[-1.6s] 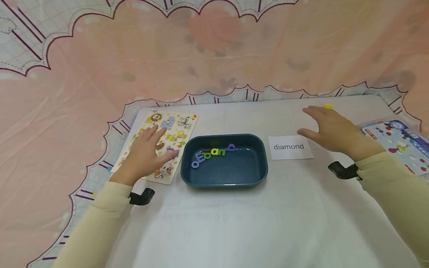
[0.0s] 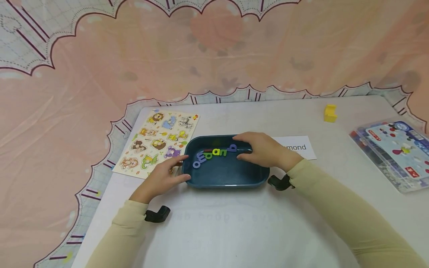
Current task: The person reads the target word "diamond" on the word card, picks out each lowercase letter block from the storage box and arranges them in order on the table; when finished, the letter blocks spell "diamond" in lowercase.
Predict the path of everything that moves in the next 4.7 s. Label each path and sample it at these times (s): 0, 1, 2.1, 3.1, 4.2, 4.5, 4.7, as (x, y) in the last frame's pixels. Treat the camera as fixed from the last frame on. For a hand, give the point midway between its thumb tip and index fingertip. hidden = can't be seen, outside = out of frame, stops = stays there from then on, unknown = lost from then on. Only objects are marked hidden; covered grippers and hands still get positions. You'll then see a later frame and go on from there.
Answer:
right hand: (231, 148) (216, 146) (203, 158) (203, 160) stops

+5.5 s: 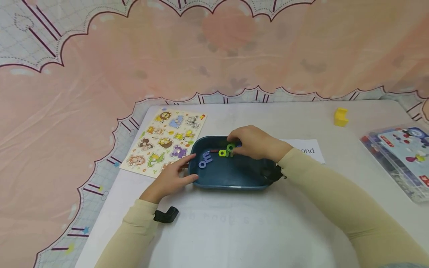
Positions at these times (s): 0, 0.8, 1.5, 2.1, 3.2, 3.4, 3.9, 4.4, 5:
green letter d: (231, 148) (282, 144) (288, 159) stops
right hand: (225, 147) (278, 144) (283, 157) (281, 161) (280, 163) (281, 162) (281, 159) (273, 141) (230, 143)

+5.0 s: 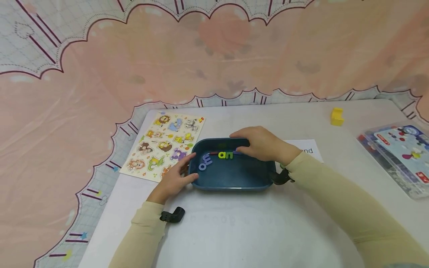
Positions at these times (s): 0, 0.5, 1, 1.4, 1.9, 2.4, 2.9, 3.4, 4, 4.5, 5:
dark red letter i: (214, 153) (214, 153) (214, 153) (214, 153) (215, 156) hidden hidden hidden hidden (218, 156) (233, 150)
right hand: (229, 144) (213, 151) (210, 156) (208, 159) (209, 160) (210, 163) (210, 165) (210, 166) (211, 163) (214, 160) (227, 153)

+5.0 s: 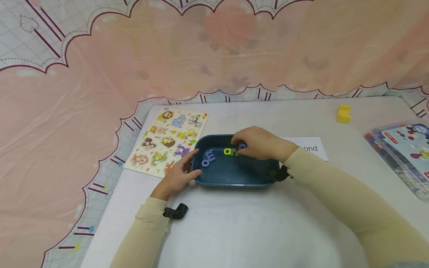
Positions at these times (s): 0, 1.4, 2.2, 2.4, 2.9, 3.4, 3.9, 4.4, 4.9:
dark red letter i: (237, 147) (298, 154) (295, 158) stops
right hand: (230, 150) (290, 155) (288, 157) (288, 158) (288, 158) (288, 154) (284, 138) (252, 143) (229, 150)

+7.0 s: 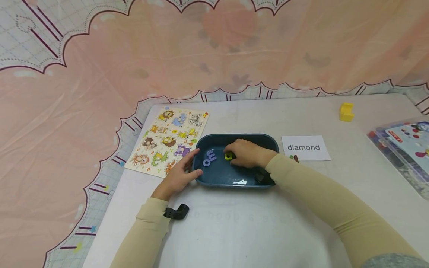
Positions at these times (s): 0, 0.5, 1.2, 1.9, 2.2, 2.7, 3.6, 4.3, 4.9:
yellow letter a: (229, 156) (229, 160) (231, 150) (259, 145) (276, 146) (295, 151) (303, 159) stops
right hand: (223, 158) (224, 161) (226, 151) (256, 146) (272, 147) (290, 152) (299, 158) (297, 158) (292, 141)

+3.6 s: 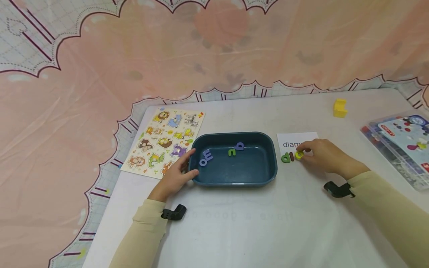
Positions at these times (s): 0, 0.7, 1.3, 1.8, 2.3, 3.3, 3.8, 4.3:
right hand: (294, 155) (293, 155) (286, 138) (250, 137) (225, 143) (207, 156) stops

